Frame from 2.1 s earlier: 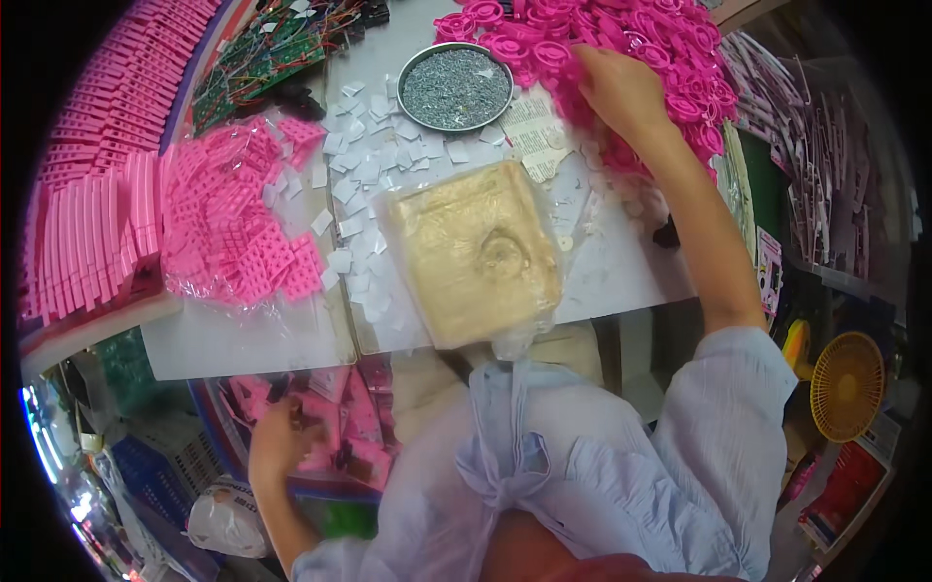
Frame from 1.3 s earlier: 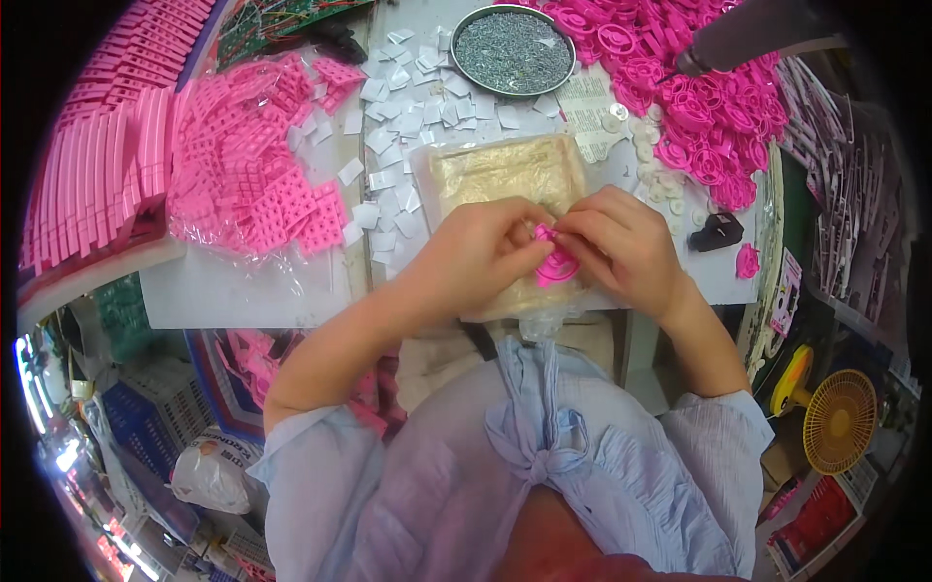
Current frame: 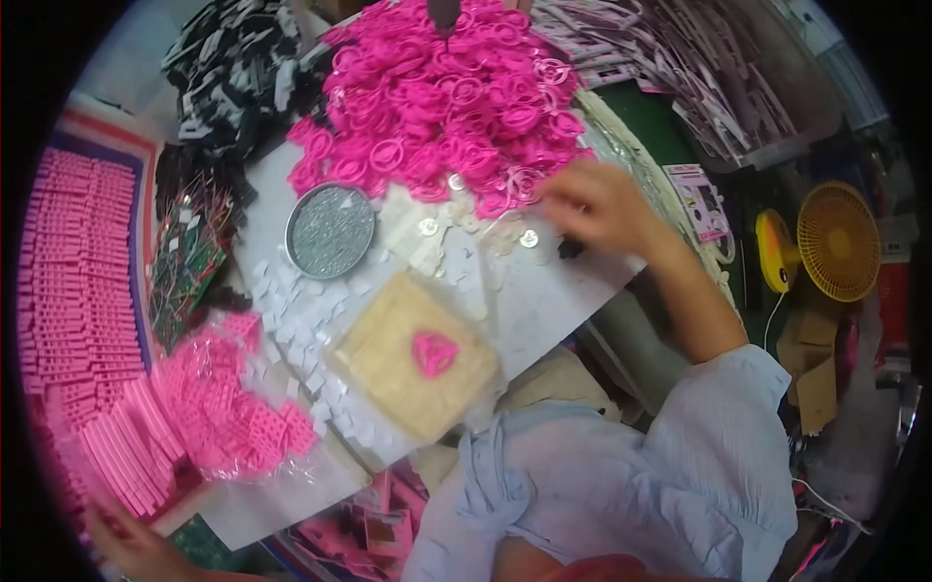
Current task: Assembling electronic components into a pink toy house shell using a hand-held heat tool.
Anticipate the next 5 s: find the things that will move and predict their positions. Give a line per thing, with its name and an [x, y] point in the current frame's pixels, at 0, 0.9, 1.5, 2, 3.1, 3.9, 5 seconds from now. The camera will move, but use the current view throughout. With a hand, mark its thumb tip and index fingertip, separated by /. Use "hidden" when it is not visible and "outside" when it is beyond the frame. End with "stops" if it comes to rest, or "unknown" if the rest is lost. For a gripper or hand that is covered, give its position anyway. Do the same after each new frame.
pink plastic toy panel: hidden [317, 392] [362, 367] [350, 361] [363, 365] [339, 367] [335, 338]
Hello Kitty printed face card: hidden hidden [364, 384] [349, 392] [359, 405] [355, 390] [339, 358]
left hand: [106, 497]/[91, 492] [302, 424]/[260, 396] [337, 423]/[337, 402] [372, 413]/[289, 406] [387, 412]/[307, 409] [289, 400]/[297, 388] [295, 406]/[317, 389]
right hand: [548, 207]/[541, 191] [652, 32]/[655, 19] [394, 298]/[375, 235] [368, 370]/[349, 337] [373, 407]/[350, 358] [431, 394]/[389, 354] [422, 362]/[399, 330]

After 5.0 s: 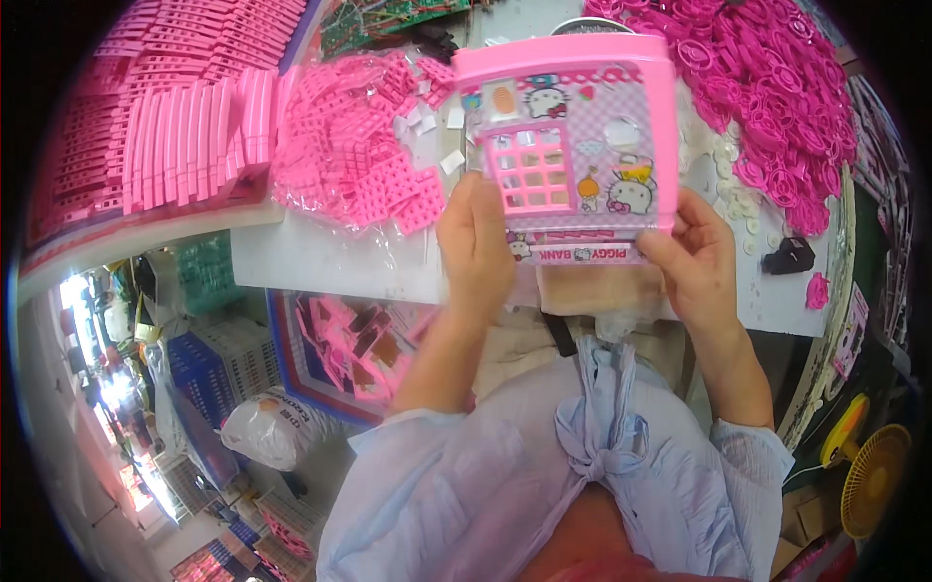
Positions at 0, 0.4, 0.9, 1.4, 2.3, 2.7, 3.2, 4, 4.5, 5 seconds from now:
pink plastic toy panel: [568, 143] [628, 244] [598, 220] [599, 219] [598, 222] [594, 224] [601, 221] [601, 221] [601, 221] [596, 209]
gray electric screwdriver: hidden hidden hidden hidden hidden hidden [845, 84] [798, 170] [778, 209] [743, 254]
left hand: [468, 172]/[501, 175] [529, 218]/[554, 193] [575, 271]/[611, 246] [599, 277]/[614, 246] [581, 279]/[600, 243] [579, 279]/[597, 242] [610, 72]/[601, 61] [627, 235]/[633, 228] [629, 243]/[626, 226] [605, 267]/[611, 257]
right hand: [641, 236]/[634, 189] [675, 214]/[657, 177] [659, 221]/[654, 180] [701, 243]/[701, 222] [651, 236]/[654, 222] [634, 231]/[634, 211] [650, 211]/[663, 182] [826, 178]/[741, 93] [716, 234]/[698, 150] [625, 246]/[647, 212]

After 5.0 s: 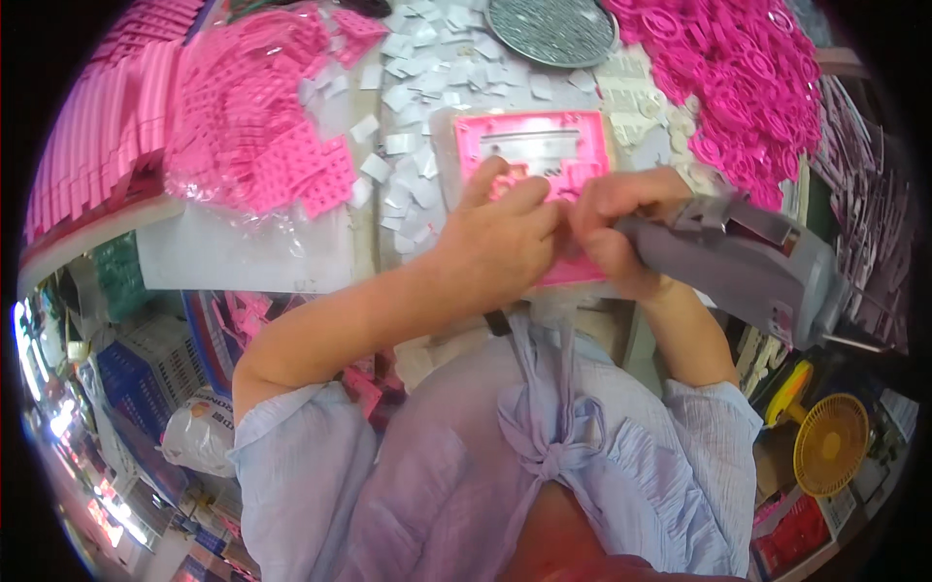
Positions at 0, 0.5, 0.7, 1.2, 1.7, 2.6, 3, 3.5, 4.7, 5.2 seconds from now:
pink plastic toy panel: [534, 182] [540, 203] [540, 203] [540, 203] [540, 203] [540, 193] stops
gray electric screwdriver: [735, 265] [816, 160] [828, 91] [805, 45] stops
pink button keypad: hidden hidden hidden [496, 158] [507, 201] hidden hidden [528, 233] stops
brown circuit board with wires: hidden hidden hidden hidden hidden hidden hidden [456, 150] [394, 169] [543, 265]
left hand: [544, 247]/[550, 235] [488, 136]/[500, 103] outside/[349, 4] [465, 140]/[488, 141] [454, 233]/[460, 209] outside outside [451, 175]/[415, 108] [363, 164]/[401, 118] [502, 257]/[505, 222]
right hand: [576, 231]/[605, 193] [753, 175]/[722, 74] [772, 73]/[782, 19] [549, 203]/[550, 180] [507, 186]/[518, 167] [513, 306]/[490, 199] [516, 306]/[488, 206] [540, 85]/[513, 62] [578, 137]/[545, 139] [601, 252]/[573, 206]

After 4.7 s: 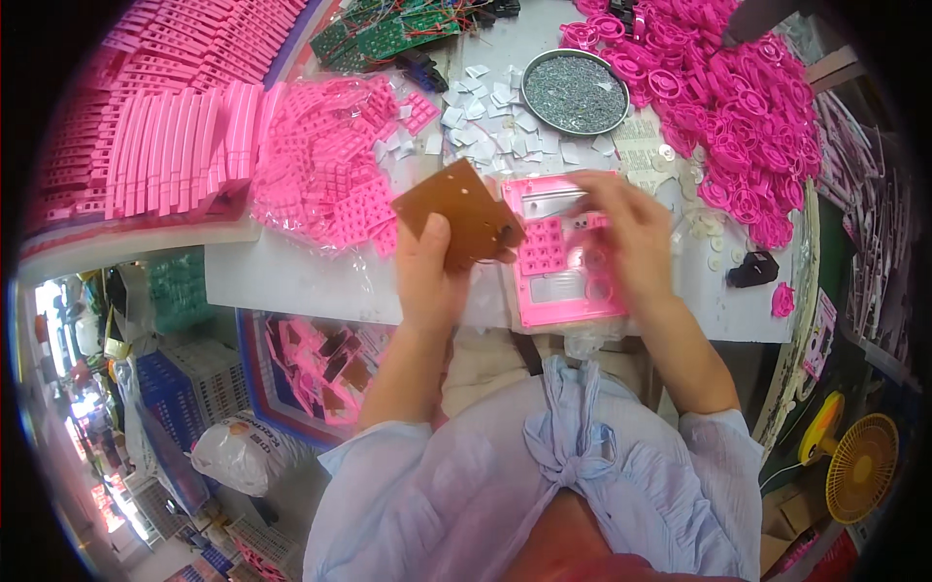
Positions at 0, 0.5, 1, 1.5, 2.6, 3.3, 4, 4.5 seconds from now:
gray electric screwdriver: [757, 19] [757, 19] [757, 19] [757, 19] [757, 19] [759, 64] [733, 77] [770, 262]
brown circuit board with wires: [457, 215] [562, 286] [543, 313] [573, 288] [547, 243] stops
left hand: [434, 210]/[462, 178] [538, 286]/[541, 259] [542, 344]/[552, 322] [551, 359]/[562, 321] [545, 328]/[545, 275] [585, 179]/[577, 173] [579, 71]/[572, 70] [572, 271]/[562, 267]
right hand: [597, 192]/[573, 195] [616, 281]/[594, 247] [770, 315]/[793, 264] [581, 289]/[558, 248] [568, 231]/[567, 167] [819, 56]/[802, 25] [710, 68]/[704, 32] [744, 317]/[741, 223]

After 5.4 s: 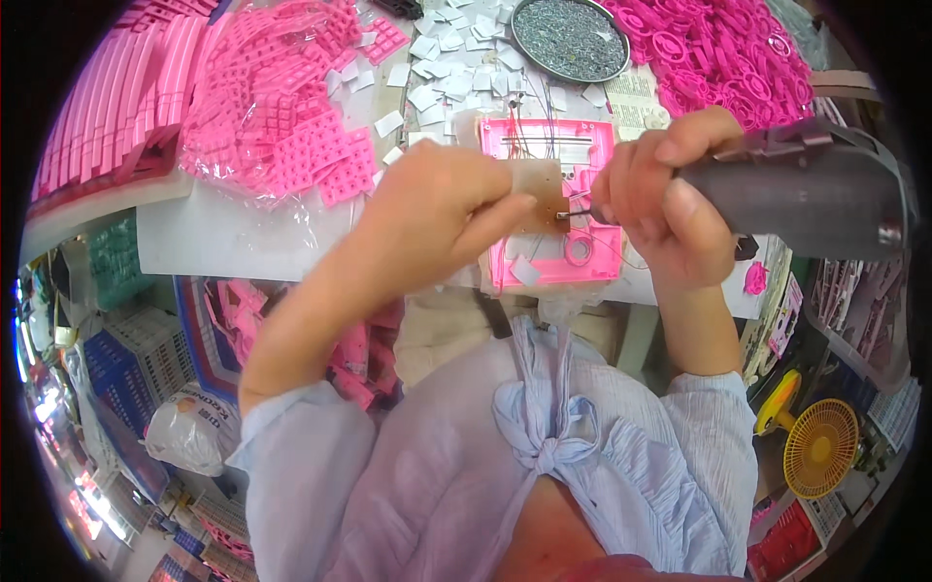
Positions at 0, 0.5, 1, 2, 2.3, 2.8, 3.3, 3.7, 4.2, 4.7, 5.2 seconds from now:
gray electric screwdriver: [779, 192] [735, 133] [738, 136] [698, 267] [721, 245] [693, 131] [665, 125] [728, 179] [701, 242] [716, 39] [716, 39]
left hand: [519, 212]/[489, 211] [522, 247]/[510, 242] [521, 233]/[519, 228] [505, 236]/[497, 234] [518, 241]/[514, 236] [475, 223]/[466, 208] [476, 230]/[473, 226] [504, 288]/[482, 282] [461, 278]/[452, 274] [512, 277]/[519, 254] [498, 238]/[498, 223]
right hand: [669, 197]/[667, 141] [592, 142]/[603, 115] [601, 156]/[602, 112] [533, 255]/[559, 233] [605, 263]/[597, 197] [526, 153]/[537, 128] [482, 165]/[504, 140] [548, 201]/[548, 164] [528, 250]/[546, 216] [644, 237]/[676, 162] [746, 386]/[765, 400]

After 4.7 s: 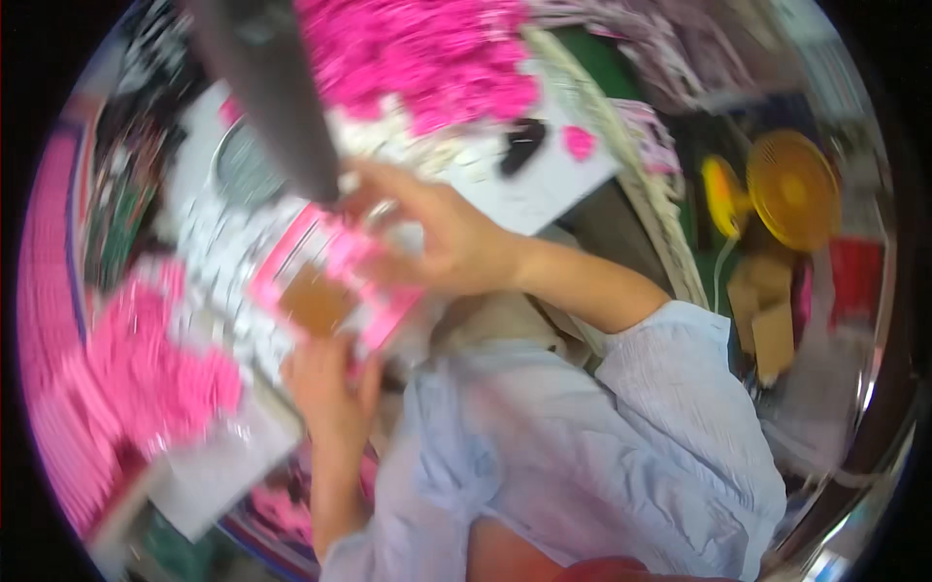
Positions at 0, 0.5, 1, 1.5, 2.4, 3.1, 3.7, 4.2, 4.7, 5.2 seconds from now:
left hand: [369, 353]/[355, 337] [333, 339]/[324, 329] [330, 342]/[322, 331] [323, 331]/[305, 317] [303, 338]/[299, 338] [291, 342]/[289, 337] [334, 327]/[335, 319] [349, 322]/[348, 315] [342, 317]/[343, 305] [346, 327]/[333, 318]
right hand: [377, 261]/[350, 183] [685, 222]/[715, 214] [685, 225]/[713, 198] [389, 291]/[364, 271] [321, 332]/[315, 329] [299, 341]/[301, 331] [347, 306]/[356, 301] [365, 318]/[354, 302] [369, 324]/[355, 314] [382, 327]/[360, 321]

